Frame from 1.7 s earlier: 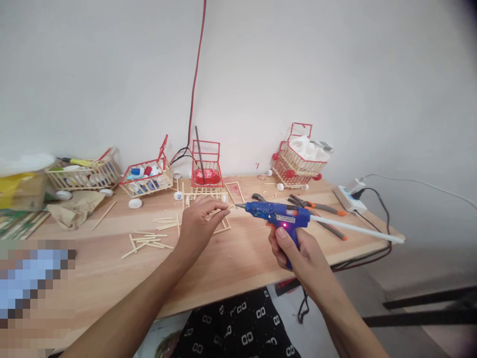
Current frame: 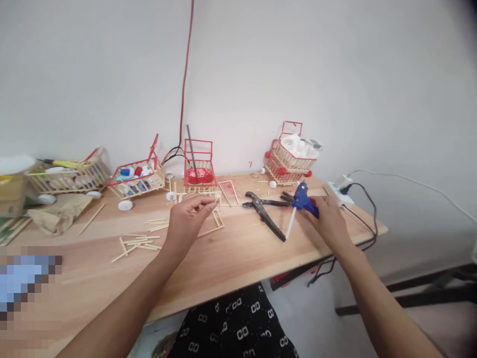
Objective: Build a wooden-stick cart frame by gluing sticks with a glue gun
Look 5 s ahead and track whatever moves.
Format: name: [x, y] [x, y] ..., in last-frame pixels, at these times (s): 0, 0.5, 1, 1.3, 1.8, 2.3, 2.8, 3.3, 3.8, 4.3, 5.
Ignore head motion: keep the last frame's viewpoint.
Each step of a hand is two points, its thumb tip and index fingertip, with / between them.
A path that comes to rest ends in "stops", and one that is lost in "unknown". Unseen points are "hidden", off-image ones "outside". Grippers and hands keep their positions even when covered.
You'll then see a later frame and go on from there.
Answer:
blue hot glue gun: [302, 199] [310, 205] [314, 206] stops
rectangular wooden-stick frame: [210, 221] [210, 221] [210, 221] [210, 221] [210, 221] [206, 221] [209, 227] [215, 227] [216, 228] [215, 229] [213, 230]
short wooden stick: [215, 202] [219, 201] [220, 207] [216, 206] [221, 203] [222, 208] [219, 207] [220, 208] [219, 209] stops
left hand: [215, 203]/[217, 203] [217, 204]/[220, 205] [222, 209]/[213, 209] [218, 206]/[206, 208] [213, 207]/[210, 207] [199, 214]/[201, 218] [208, 211]/[210, 213] [220, 212]/[219, 215] [217, 210]/[211, 220] [216, 211]/[212, 218] [212, 214]/[210, 220]
right hand: [302, 208]/[306, 200] [313, 212]/[314, 204] [236, 211]/[229, 209] [220, 205]/[217, 205] [223, 201]/[221, 207] [224, 208]/[224, 212] [225, 208]/[224, 209] [225, 208]/[225, 211] [224, 208]/[223, 211] stops

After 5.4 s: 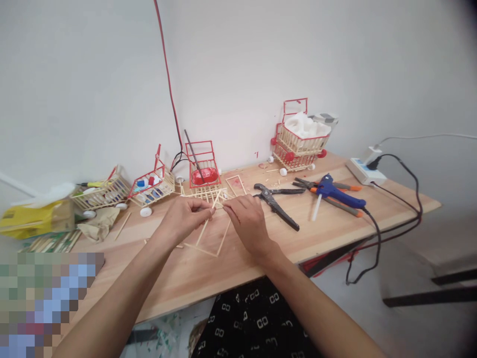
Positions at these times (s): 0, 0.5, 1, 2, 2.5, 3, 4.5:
blue hot glue gun: [331, 190] [331, 190] [331, 190] [331, 190] [329, 190] [329, 187] [264, 210]
rectangular wooden-stick frame: [213, 228] [213, 227] [207, 216] [193, 213] [191, 210] [194, 203] [189, 207]
short wooden stick: [219, 208] [219, 208] [214, 198] [211, 199] [209, 198] [214, 191] [209, 197]
left hand: [214, 212]/[214, 218] [214, 211]/[213, 219] [205, 203]/[204, 208] [197, 201]/[196, 207] [199, 195]/[198, 204] [200, 189]/[202, 193] [200, 189]/[198, 200]
right hand: [224, 207]/[224, 209] [224, 206]/[224, 206] [243, 192]/[234, 197] [240, 193]/[230, 198] [335, 196]/[338, 188] [331, 194]/[340, 188] [261, 230]/[256, 222]

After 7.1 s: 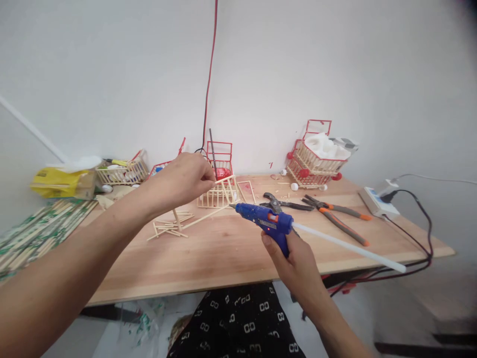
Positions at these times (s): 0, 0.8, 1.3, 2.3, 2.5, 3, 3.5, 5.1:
blue hot glue gun: [269, 220] [268, 217] [266, 219] [265, 225] [263, 220] [261, 227] [266, 220] [260, 226]
right hand: [265, 236]/[263, 232] [262, 232]/[262, 229] [262, 234]/[260, 233] [260, 239]/[258, 225] [259, 234]/[257, 220] [257, 239]/[254, 227] [261, 233]/[259, 223] [256, 240]/[254, 227]

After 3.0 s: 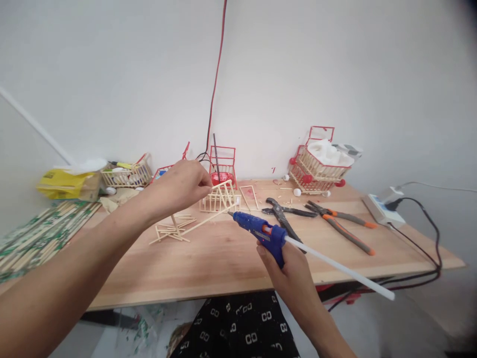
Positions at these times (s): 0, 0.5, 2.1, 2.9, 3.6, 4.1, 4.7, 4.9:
blue hot glue gun: [265, 233] [270, 226] [264, 232] [259, 230] [259, 230] [267, 234] [272, 218] [269, 217]
rectangular wooden-stick frame: [202, 208] [202, 210] [201, 210] hidden hidden [198, 211] [203, 217] [203, 218]
short wooden stick: [223, 197] [223, 198] [222, 200] hidden hidden [219, 200] [223, 208] [224, 208]
right hand: [261, 245]/[258, 233] [265, 239]/[262, 229] [260, 246]/[258, 233] [255, 244]/[253, 232] [254, 244]/[252, 231] [262, 249]/[260, 236] [266, 234]/[263, 232] [262, 231]/[261, 230]

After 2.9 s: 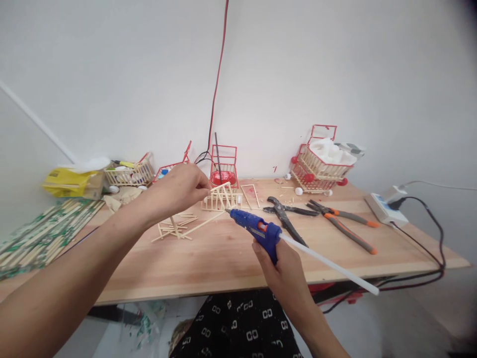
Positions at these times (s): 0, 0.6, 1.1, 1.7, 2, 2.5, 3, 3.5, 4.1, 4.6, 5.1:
blue hot glue gun: [261, 228] [261, 228] [268, 232] [273, 216] [270, 215] [268, 216] [266, 216] [266, 217] [265, 219] [271, 216] [264, 218]
rectangular wooden-stick frame: hidden hidden [200, 209] [205, 215] [205, 216] hidden hidden hidden [203, 218] stops
short wooden stick: hidden hidden [221, 198] [225, 206] [225, 206] hidden hidden hidden [223, 209] stops
right hand: [257, 242]/[254, 230] [256, 242]/[254, 229] [263, 246]/[261, 234] [267, 232]/[264, 231] [264, 229]/[262, 228] [262, 230]/[260, 227] [259, 229]/[258, 225] [260, 229]/[258, 220] [259, 232]/[258, 221] [261, 229]/[259, 225] [257, 233]/[255, 226]

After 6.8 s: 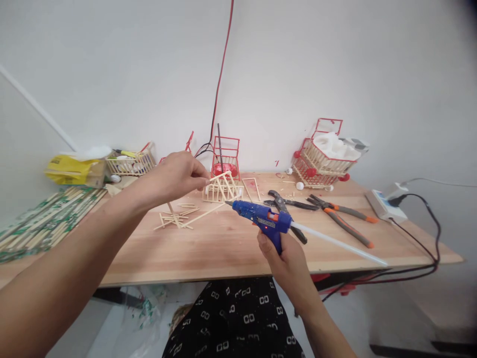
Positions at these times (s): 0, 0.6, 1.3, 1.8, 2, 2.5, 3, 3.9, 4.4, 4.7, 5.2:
blue hot glue gun: [267, 218] [263, 218] [262, 220] [262, 221] [258, 225] [260, 223] [293, 217] [345, 208] [340, 204] [295, 207] [279, 204]
rectangular wooden-stick frame: [201, 200] [198, 201] [196, 202] [195, 202] [194, 202] [194, 202] [194, 197] [214, 197] [220, 204] stops
short wooden stick: [221, 189] [218, 190] [216, 190] [215, 190] [213, 190] [213, 190] [213, 186] [217, 176] [224, 186] stops
left hand: [206, 183]/[205, 190] [203, 185]/[203, 192] [201, 186]/[199, 194] [198, 185]/[198, 193] [197, 185]/[198, 193] [197, 185]/[197, 193] [196, 181]/[196, 189] [234, 195]/[236, 191] [237, 200]/[242, 199] [236, 203]/[240, 203] [234, 204]/[239, 205]
right hand: [260, 235]/[256, 231] [258, 235]/[255, 230] [256, 234]/[255, 228] [255, 234]/[255, 222] [253, 238]/[252, 225] [254, 237]/[254, 223] [281, 230]/[279, 231] [336, 215]/[340, 211] [327, 215]/[319, 215] [292, 222]/[281, 227] [277, 219]/[271, 228]

